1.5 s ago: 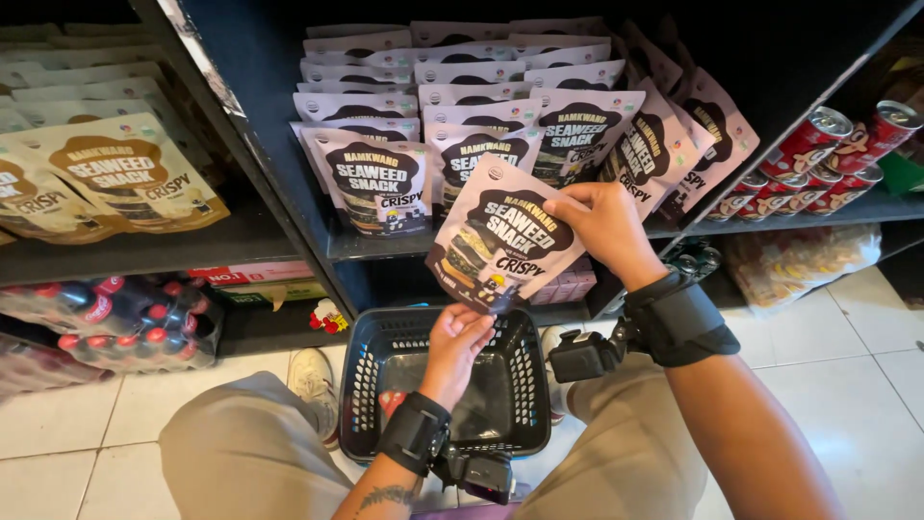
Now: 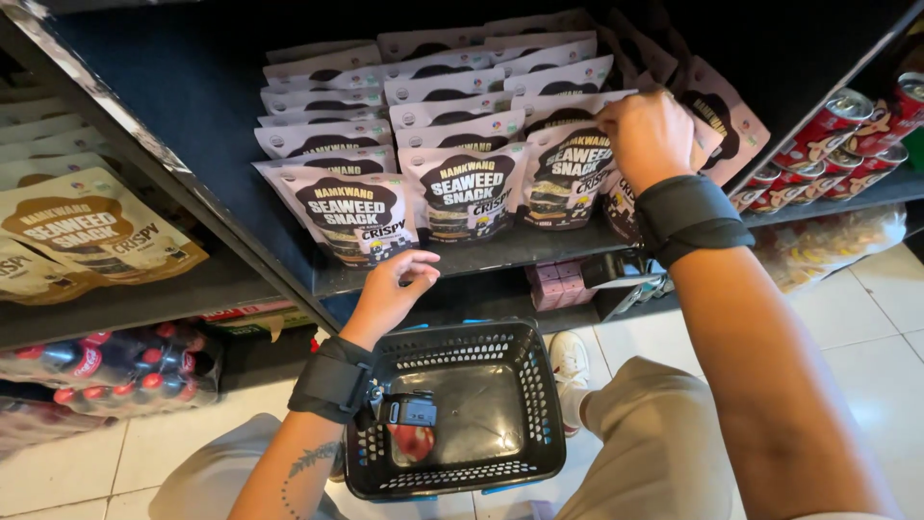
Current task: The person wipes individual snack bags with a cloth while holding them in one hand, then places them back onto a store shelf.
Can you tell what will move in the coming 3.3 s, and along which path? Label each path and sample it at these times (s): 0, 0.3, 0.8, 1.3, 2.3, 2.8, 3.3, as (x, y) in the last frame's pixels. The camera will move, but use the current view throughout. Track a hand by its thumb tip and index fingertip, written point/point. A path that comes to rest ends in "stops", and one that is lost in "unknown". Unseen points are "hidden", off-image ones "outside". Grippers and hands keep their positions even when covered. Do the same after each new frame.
pink seaweed snack bag: (566, 173) (571, 166) (559, 151) stops
black plastic shopping basket: (453, 409) (453, 409) (449, 399) (446, 388) (555, 359) (592, 344) (592, 344)
left hand: (433, 277)/(436, 258) (433, 282)/(437, 262) (391, 352)/(396, 344) (369, 383)/(363, 379) (470, 374)/(474, 366) (479, 368)/(483, 364) (475, 378)/(481, 359)
right hand: (605, 120)/(602, 116) (611, 134)/(610, 101) (540, 298)/(547, 272) (521, 384)/(538, 366) (630, 363)/(653, 357) (598, 381)/(590, 381) (627, 373)/(622, 369)

